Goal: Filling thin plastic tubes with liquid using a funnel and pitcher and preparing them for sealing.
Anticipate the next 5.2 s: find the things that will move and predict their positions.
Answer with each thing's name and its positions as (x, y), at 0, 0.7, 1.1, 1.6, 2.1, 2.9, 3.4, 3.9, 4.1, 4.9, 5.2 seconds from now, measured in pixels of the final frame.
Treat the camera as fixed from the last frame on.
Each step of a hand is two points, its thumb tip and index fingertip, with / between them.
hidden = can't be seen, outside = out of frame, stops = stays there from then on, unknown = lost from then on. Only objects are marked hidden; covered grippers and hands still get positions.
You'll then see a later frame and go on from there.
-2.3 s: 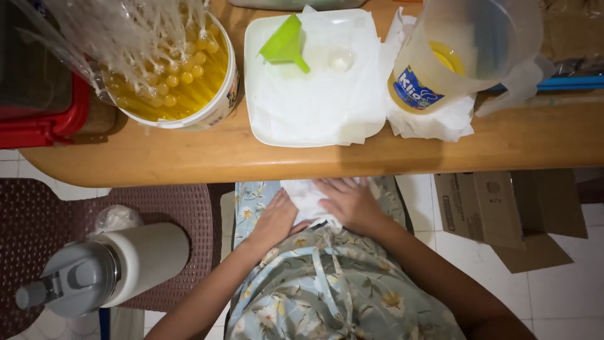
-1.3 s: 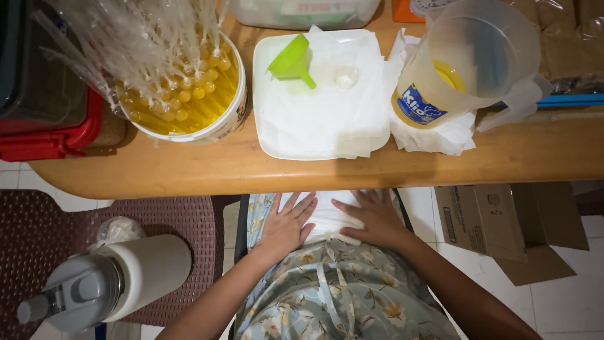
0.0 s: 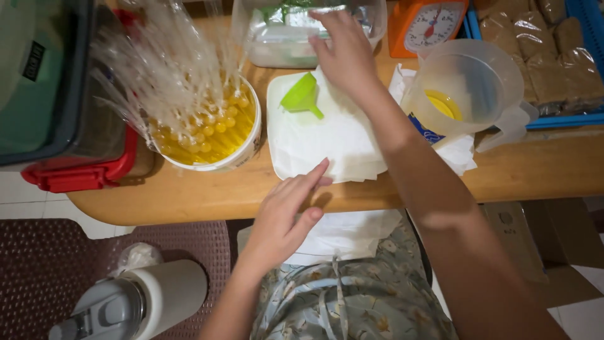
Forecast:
thin clear plastic tube: hidden (328, 49) (360, 166) (348, 165) (339, 177) (340, 180) (340, 177) (349, 190) (338, 180) (340, 175) (335, 172)
left hand: (320, 211)/(327, 162) (316, 160)/(324, 143) (325, 162)/(327, 141) (313, 153)/(317, 146) (336, 171)/(335, 158) (340, 167)/(335, 181) (344, 169)/(342, 168) (327, 168)/(331, 146) (340, 175)/(342, 171) (344, 172)/(340, 170) (313, 150)/(327, 160)
right hand: (315, 35)/(311, 11) (354, 29)/(350, 39) (404, 154)/(397, 159) (399, 171)/(384, 156) (347, 177)/(343, 182) (345, 182)/(339, 186) (343, 180)/(338, 186) (346, 179)/(342, 186) (341, 182)/(338, 187) (351, 178)/(338, 180) (349, 176)/(340, 183)

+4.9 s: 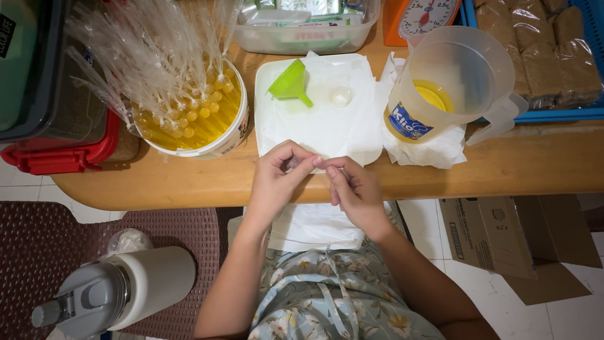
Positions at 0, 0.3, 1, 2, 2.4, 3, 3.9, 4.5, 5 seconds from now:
green plastic funnel: (291, 82) (291, 82) (291, 82) (310, 64) (328, 92) (329, 99) (322, 123) (295, 132) (301, 128)
thin clear plastic tube: (321, 164) (316, 160) (294, 156) (302, 178) (309, 185) (313, 186) (319, 188) hidden hidden
left hand: (324, 161)/(321, 159) (292, 137)/(306, 148) (285, 138)/(293, 138) (302, 152)/(306, 144) (315, 158)/(318, 147) (320, 159)/(321, 152) (326, 166)/(329, 153) (293, 154)/(294, 146) (295, 146)/(299, 133)
right hand: (333, 167)/(320, 170) (331, 166)/(323, 173) (300, 97)/(291, 86) (345, 52)/(339, 53) (373, 81)/(367, 80) (375, 97)/(366, 92) (355, 130)/(346, 131) (352, 92)/(349, 65) (332, 98)/(344, 76)

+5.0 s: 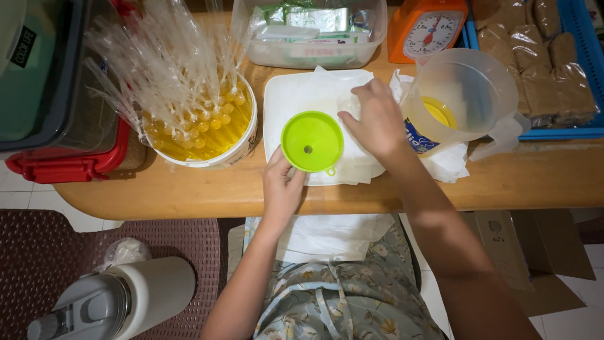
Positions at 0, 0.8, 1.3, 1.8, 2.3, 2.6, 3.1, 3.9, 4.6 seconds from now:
green plastic funnel: (312, 142) (323, 146) (325, 146) (320, 136) (324, 138) (329, 138) (337, 142) stops
translucent pitcher with blue label: (459, 102) (459, 102) (459, 102) (459, 102) (469, 103) (517, 80) (471, 114) (443, 126) (443, 126)
small clear measuring cup: (350, 110) (326, 148) (323, 147) (321, 138) (324, 140) (329, 140) (336, 144) (342, 149) (340, 149)
left hand: (306, 159)/(310, 147) (317, 164)/(323, 161) (319, 163)/(325, 156) (320, 160)/(320, 164) (324, 162)/(326, 157) (326, 160)/(330, 158) (330, 162)/(337, 157) (334, 165)/(343, 165) (332, 165)/(342, 166)
right hand: (342, 114)/(354, 93) (337, 160)/(323, 134) (333, 162)/(320, 122) (526, 126)/(545, 101) (507, 124)/(513, 108) (600, 98)/(601, 74) (549, 100)/(550, 51) (476, 106)/(484, 62) (473, 102)/(474, 53)

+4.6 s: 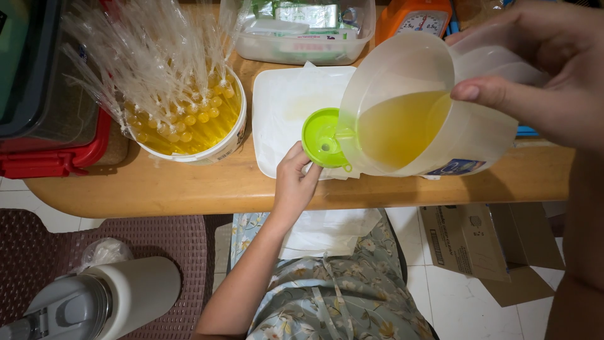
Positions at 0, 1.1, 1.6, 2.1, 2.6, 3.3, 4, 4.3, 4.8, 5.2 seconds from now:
translucent pitcher with blue label: (428, 108) (432, 101) (434, 101) (434, 100) (434, 97) (435, 96) (426, 104) (434, 111) (449, 114) (458, 104)
right hand: (455, 90)/(455, 43) (466, 81)/(462, 39) (470, 81)/(467, 35) (468, 80)/(464, 36) (471, 76)/(467, 34) (474, 75)/(472, 34) (504, 90)/(500, 46) (514, 99)/(508, 58) (528, 107)/(525, 66) (524, 109)/(527, 91)

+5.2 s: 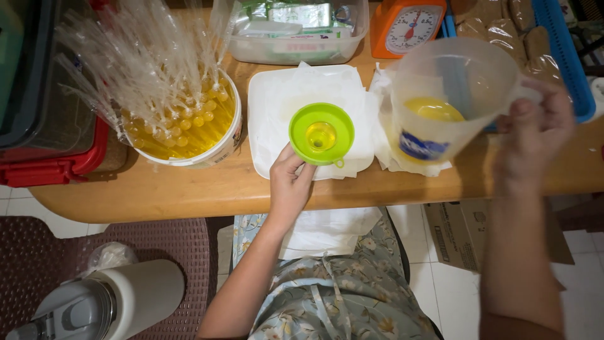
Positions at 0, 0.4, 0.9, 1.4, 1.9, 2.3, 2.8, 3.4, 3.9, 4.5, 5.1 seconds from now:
green plastic funnel: (322, 134) (321, 134) (323, 135) (322, 139) (319, 138) (314, 118) (313, 93) stops
translucent pitcher with blue label: (450, 102) (432, 98) (415, 137) stops
small clear measuring cup: (320, 136) (320, 136) (322, 137) (321, 141) (319, 140) (320, 110) (327, 77) (325, 67) (325, 64) hidden hidden
left hand: (316, 155)/(324, 155) (317, 156)/(323, 154) (319, 157)/(326, 154) (318, 160)/(325, 155) (317, 158)/(322, 145) (312, 140)/(319, 138) (314, 117)/(319, 116) (310, 117)/(315, 119) (310, 120)/(315, 122) (312, 119)/(317, 120) (312, 118)/(317, 118)
right hand: (520, 104)/(524, 85) (484, 121)/(489, 111) (432, 131)/(444, 109) (343, 151)/(317, 125) (335, 149)/(309, 128) (334, 122)/(318, 96) (336, 89)/(328, 64) (335, 75)/(323, 48) (349, 47)/(330, 45) (329, 41)/(313, 47) (330, 40)/(308, 47)

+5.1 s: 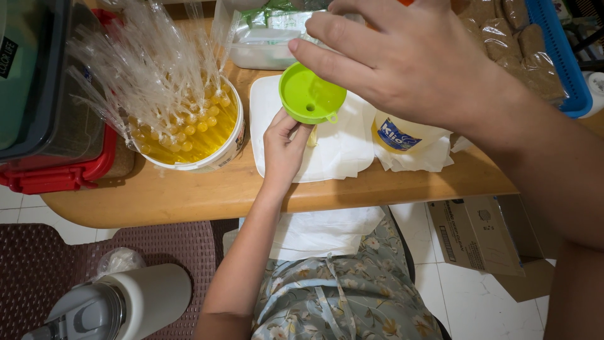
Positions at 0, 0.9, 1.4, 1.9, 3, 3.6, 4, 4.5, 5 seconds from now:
right hand: (326, 42)/(305, 49) (323, 52)/(307, 58) (328, 56)/(308, 62) (330, 53)/(313, 62) (317, 65)/(309, 67) stops

